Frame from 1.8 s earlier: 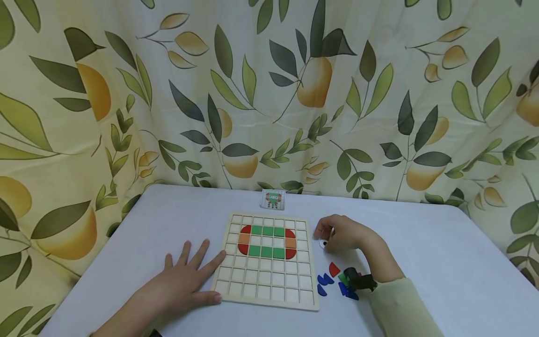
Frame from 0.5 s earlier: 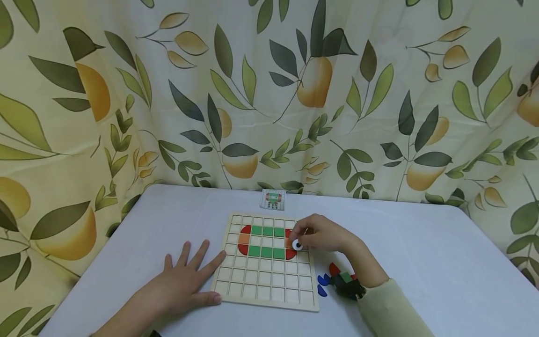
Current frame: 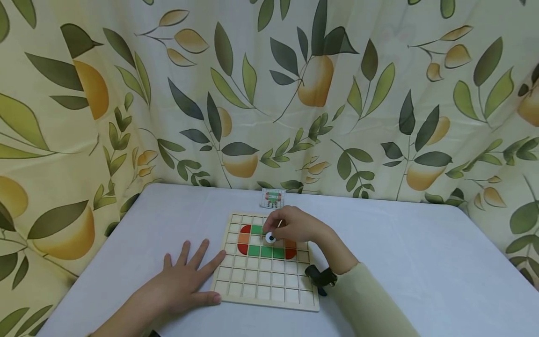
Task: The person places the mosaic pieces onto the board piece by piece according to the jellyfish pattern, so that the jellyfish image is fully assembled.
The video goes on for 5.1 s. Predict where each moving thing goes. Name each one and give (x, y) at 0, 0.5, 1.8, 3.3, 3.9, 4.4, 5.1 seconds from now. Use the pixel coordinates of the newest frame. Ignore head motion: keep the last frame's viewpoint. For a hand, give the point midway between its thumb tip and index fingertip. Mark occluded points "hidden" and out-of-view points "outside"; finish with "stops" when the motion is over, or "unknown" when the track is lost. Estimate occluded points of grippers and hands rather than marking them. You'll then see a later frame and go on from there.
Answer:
white eye piece: (270, 238) (254, 239) stops
white eye piece: hidden (334, 241) hidden (317, 235) (290, 239) (282, 242) (279, 243)
right hand: (279, 233) (263, 235) (322, 228) (324, 234) (300, 236) (296, 241) (307, 228)

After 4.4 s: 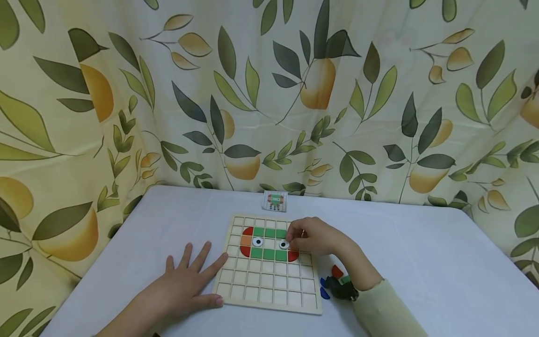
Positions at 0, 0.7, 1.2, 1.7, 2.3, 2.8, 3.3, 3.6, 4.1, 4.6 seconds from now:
green square tile: (347, 281) (347, 281) (347, 281) (346, 280) (344, 277) (340, 277) (335, 261) (329, 257) (306, 223) (275, 251)
right hand: (298, 243) (309, 230) (351, 263) (355, 281) (353, 279) (346, 273) (342, 261) (338, 254) (316, 223) (287, 249)

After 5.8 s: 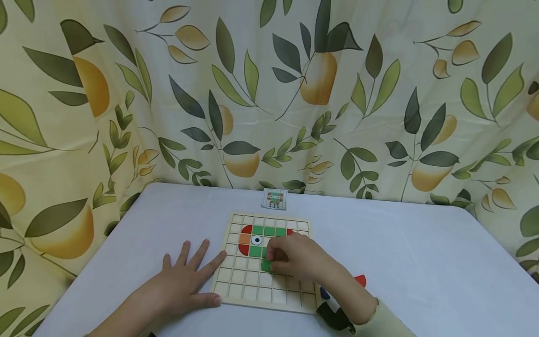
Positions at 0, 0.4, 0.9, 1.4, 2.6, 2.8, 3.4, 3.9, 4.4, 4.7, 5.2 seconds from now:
red quarter-circle tile: (334, 270) (334, 270) (334, 270) (333, 268) (322, 259) (317, 257) (304, 252) (289, 259) (283, 267) stops
right hand: (280, 264) (280, 267) (313, 250) (338, 265) (329, 255) (323, 248) (311, 247) (297, 255) (291, 262) (289, 262) (286, 263)

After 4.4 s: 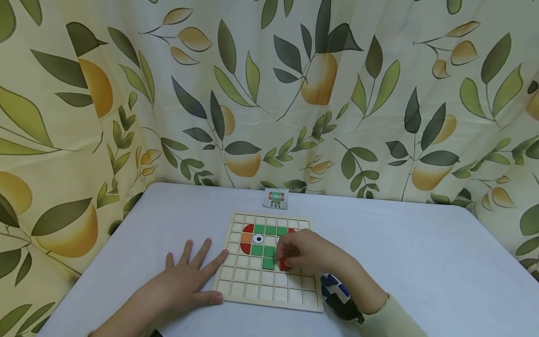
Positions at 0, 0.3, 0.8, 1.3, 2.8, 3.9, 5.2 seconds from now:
red quarter-circle tile: (363, 278) (363, 278) (363, 278) (363, 278) (360, 280) (322, 249) (267, 236)
right hand: (292, 260) (291, 260) (287, 262) (288, 265) (362, 268) (332, 247) (276, 234)

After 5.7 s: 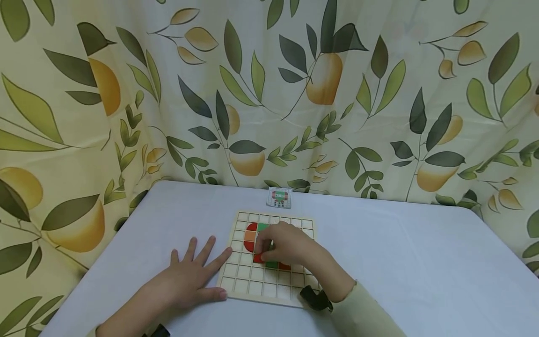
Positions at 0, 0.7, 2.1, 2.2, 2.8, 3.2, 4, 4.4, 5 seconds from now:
blue semicircle tile: hidden hidden (333, 274) (332, 272) (333, 265) (307, 242) (288, 275) stops
right hand: (269, 256) (272, 260) (332, 280) (333, 277) (340, 270) (314, 249) (298, 277) (298, 277) (291, 272)

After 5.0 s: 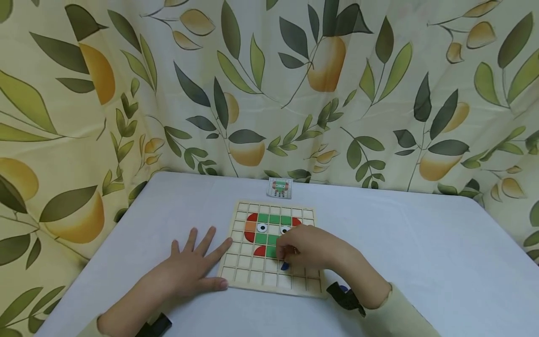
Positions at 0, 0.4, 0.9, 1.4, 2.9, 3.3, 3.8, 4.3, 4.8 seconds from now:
blue semicircle tile: hidden hidden hidden hidden hidden (289, 266) (287, 282) stops
right hand: (292, 263) (290, 270) (293, 267) (303, 257) (319, 239) (295, 261) (287, 275) (293, 280) (297, 261)

